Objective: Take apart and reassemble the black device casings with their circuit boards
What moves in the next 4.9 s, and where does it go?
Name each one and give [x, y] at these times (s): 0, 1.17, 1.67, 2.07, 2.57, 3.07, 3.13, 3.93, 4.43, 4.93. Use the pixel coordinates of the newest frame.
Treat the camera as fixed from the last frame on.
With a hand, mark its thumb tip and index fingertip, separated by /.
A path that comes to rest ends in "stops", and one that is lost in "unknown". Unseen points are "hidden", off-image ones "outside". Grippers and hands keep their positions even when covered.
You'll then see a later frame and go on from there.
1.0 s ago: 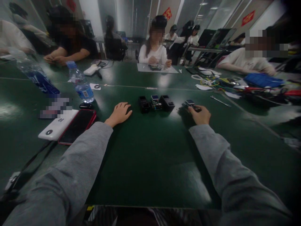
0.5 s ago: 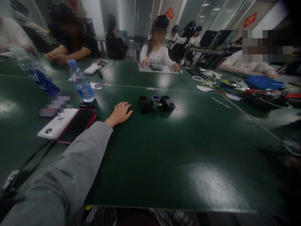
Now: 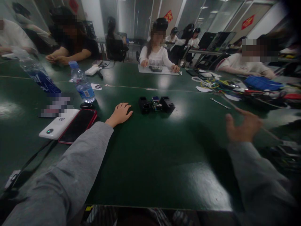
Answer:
black device casing: [167, 104] hidden hidden hidden [135, 124] stops
circuit board with small screen: [156, 104] [156, 104] [156, 104] [156, 104] [156, 104] [156, 104] [156, 104] [165, 117] hidden hidden

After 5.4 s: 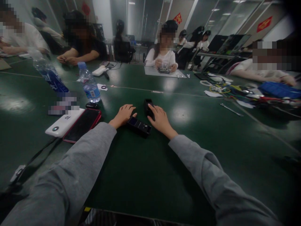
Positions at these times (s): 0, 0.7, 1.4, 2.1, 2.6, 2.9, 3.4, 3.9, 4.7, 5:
black device casing: [140, 126] [140, 126] [140, 126] [140, 126] [140, 126] [140, 126] [140, 126] [140, 126] [144, 114] [147, 116]
black device casing: [149, 108] [151, 110] [205, 133] [179, 123] [164, 116] [157, 113] [144, 114] [150, 109] [152, 106] [153, 107]
left hand: [136, 113]/[135, 108] [136, 113]/[135, 108] [136, 113]/[135, 108] [136, 113]/[135, 108] [136, 113]/[135, 108] [136, 113]/[135, 108] [134, 113]/[135, 108] [135, 113]/[135, 108] [134, 104]/[134, 99] [152, 123]/[153, 113]
right hand: [149, 115]/[149, 104] [151, 116]/[152, 106] [205, 141]/[207, 125] unknown

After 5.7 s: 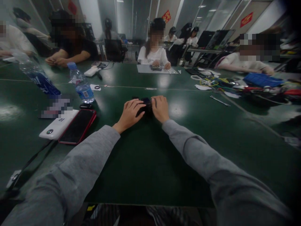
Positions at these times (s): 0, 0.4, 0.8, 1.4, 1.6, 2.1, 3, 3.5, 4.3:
black device casing: [140, 108] [138, 106] [134, 104] [133, 102] [133, 101] [120, 98] [120, 99] [123, 100] [123, 99]
black device casing: [149, 105] [148, 105] [146, 105] [150, 103] [151, 103] [164, 101] stops
left hand: [143, 112]/[145, 105] [143, 111]/[141, 100] [137, 110]/[137, 98] [139, 109]/[135, 97] [137, 103]/[135, 94] [123, 101]/[121, 93] [138, 108]/[138, 105] [126, 100]/[126, 97] [136, 108]/[138, 103]
right hand: [153, 98]/[152, 98] [157, 92]/[155, 92] [146, 108]/[147, 100] [146, 108]/[150, 99] [150, 104]/[153, 94] [162, 103]/[166, 96] [152, 104]/[152, 99] [150, 106]/[151, 99] [150, 107]/[150, 104]

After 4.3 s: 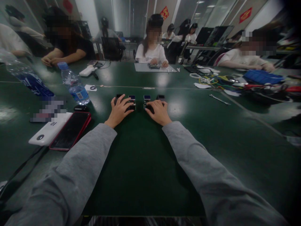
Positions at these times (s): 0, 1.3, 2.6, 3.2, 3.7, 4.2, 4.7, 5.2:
left hand: [132, 109]/[134, 104] [132, 109]/[133, 105] [120, 101]/[122, 100] [129, 104]/[132, 99] unknown
right hand: [147, 108]/[147, 105] [148, 108]/[148, 104] [158, 103]/[156, 99] [162, 100]/[160, 92] unknown

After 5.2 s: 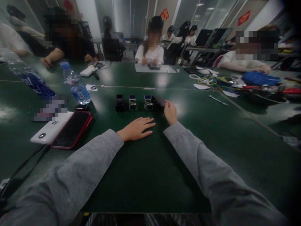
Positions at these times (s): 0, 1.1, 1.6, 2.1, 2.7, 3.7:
black device casing: [159, 103] [174, 105] hidden hidden hidden hidden
right hand: [167, 102]/[163, 101] [173, 107]/[179, 103] unknown

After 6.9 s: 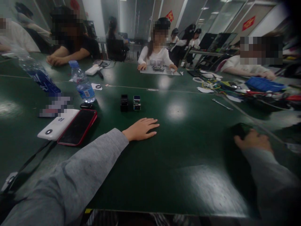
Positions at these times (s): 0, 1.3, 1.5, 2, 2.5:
black device casing: [242, 132] [158, 125] stops
right hand: [222, 127]/[237, 124] [171, 106]/[165, 108] [162, 106]/[158, 105] [144, 107]/[139, 103] [144, 108]/[145, 102]

